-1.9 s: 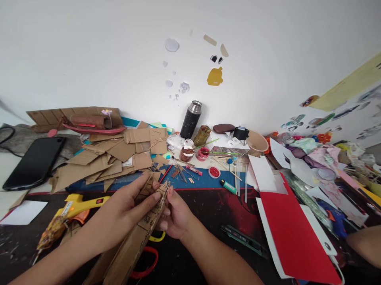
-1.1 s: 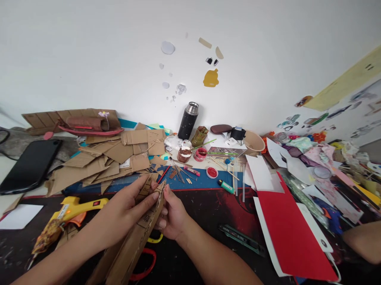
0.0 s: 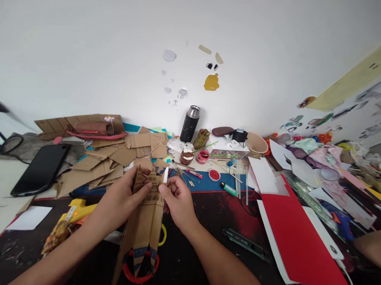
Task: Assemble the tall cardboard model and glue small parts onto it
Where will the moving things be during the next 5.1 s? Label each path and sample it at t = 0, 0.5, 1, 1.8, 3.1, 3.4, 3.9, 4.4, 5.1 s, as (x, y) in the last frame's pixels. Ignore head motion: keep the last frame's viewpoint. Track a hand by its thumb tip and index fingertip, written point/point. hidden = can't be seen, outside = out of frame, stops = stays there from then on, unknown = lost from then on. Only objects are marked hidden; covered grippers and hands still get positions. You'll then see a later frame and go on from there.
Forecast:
left hand: (153, 180)/(149, 174) (157, 184)/(153, 187) (160, 187)/(156, 185) (160, 186)/(155, 186) (156, 183)/(154, 180) (159, 186)/(157, 183) (158, 189)/(160, 178) (158, 189)/(159, 183) (156, 183)/(154, 180)
right hand: (159, 183)/(165, 189) (159, 187)/(166, 191) (156, 194)/(166, 199) (154, 196)/(161, 199) (160, 188)/(162, 192) (161, 188)/(159, 188) (162, 186)/(161, 189) (163, 185)/(162, 188) (164, 182)/(161, 190)

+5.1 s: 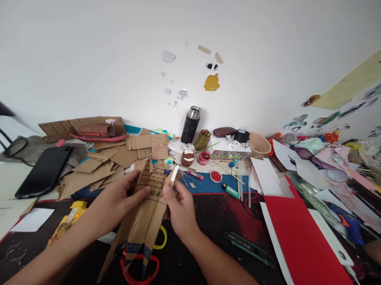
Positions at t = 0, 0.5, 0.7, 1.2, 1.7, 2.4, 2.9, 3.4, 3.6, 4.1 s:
folded cardboard model with pointed ends: (143, 219) (140, 218) (136, 220) (129, 223) (132, 226) (130, 229) (128, 231) (127, 233) (127, 233) (145, 224)
left hand: (156, 185)/(154, 182) (157, 184)/(155, 181) (157, 184)/(153, 185) (159, 192)/(152, 188) (157, 185)/(152, 188) (160, 189)/(156, 189) (160, 192)/(157, 190) (162, 202)/(163, 204) (161, 200)/(160, 207) (160, 201)/(158, 208)
right hand: (164, 185)/(162, 193) (164, 186)/(159, 190) (157, 192)/(155, 196) (150, 199)/(151, 197) (161, 188)/(156, 198) (161, 187)/(161, 197) (161, 187)/(159, 199) (158, 193)/(151, 204) (157, 194)/(153, 207) (157, 192)/(158, 204)

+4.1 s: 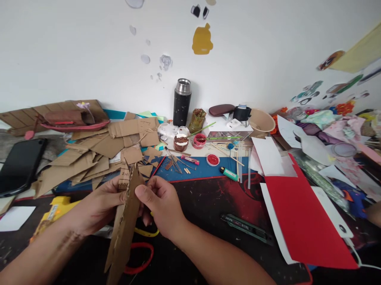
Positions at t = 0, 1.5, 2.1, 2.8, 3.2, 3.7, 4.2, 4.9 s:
folded cardboard model with pointed ends: (124, 222) (135, 223) (135, 221) (138, 223) (137, 222) (132, 222) (123, 225) (124, 223)
left hand: (139, 195)/(142, 200) (146, 189)/(142, 178) (145, 182)/(140, 171) (146, 187)/(140, 173) (145, 183)/(140, 169) (141, 182)/(136, 169) (142, 182)/(137, 170) (144, 181)/(140, 172)
right hand: (135, 185)/(145, 195) (146, 174)/(142, 178) (146, 177)/(159, 183) (148, 178)/(161, 184) (149, 176)/(160, 183) (144, 178)/(154, 184) (144, 175)/(154, 183) (149, 172)/(154, 182)

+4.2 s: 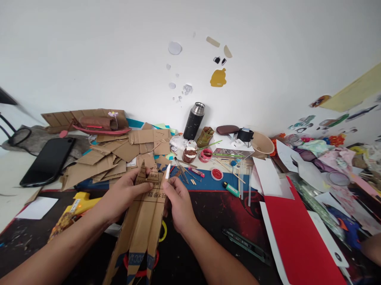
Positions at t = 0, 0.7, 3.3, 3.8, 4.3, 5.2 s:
folded cardboard model with pointed ends: (141, 223) (142, 222) hidden hidden hidden (129, 240)
yellow hot glue gun: (75, 209) (75, 209) (71, 211) (71, 195) (144, 160) (164, 167)
right hand: (162, 180)/(166, 189) (167, 178)/(166, 188) (93, 211)/(104, 195) (90, 201)/(103, 198) (151, 161)/(153, 171) (164, 165)/(158, 177)

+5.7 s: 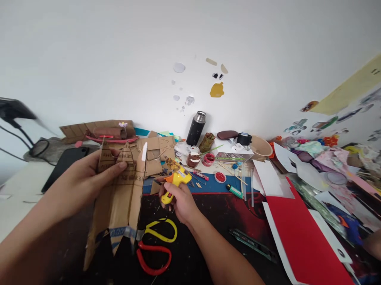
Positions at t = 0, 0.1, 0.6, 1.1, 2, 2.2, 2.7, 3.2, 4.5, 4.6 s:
yellow hot glue gun: (178, 177) (178, 176) (178, 177) (170, 182) (165, 189) stops
left hand: (129, 162)/(128, 158) (124, 158)/(123, 153) (127, 163)/(129, 163) (129, 166)/(129, 163) (134, 169)/(133, 163) (134, 169)/(133, 162) (134, 170)/(134, 162) (136, 171)/(135, 165) stops
right hand: (162, 183)/(157, 180) (162, 183)/(157, 180) (161, 185)/(156, 181) (159, 186)/(149, 198) (154, 194)/(152, 207) (154, 194)/(152, 207) (154, 195)/(152, 207) (154, 197)/(159, 210) stops

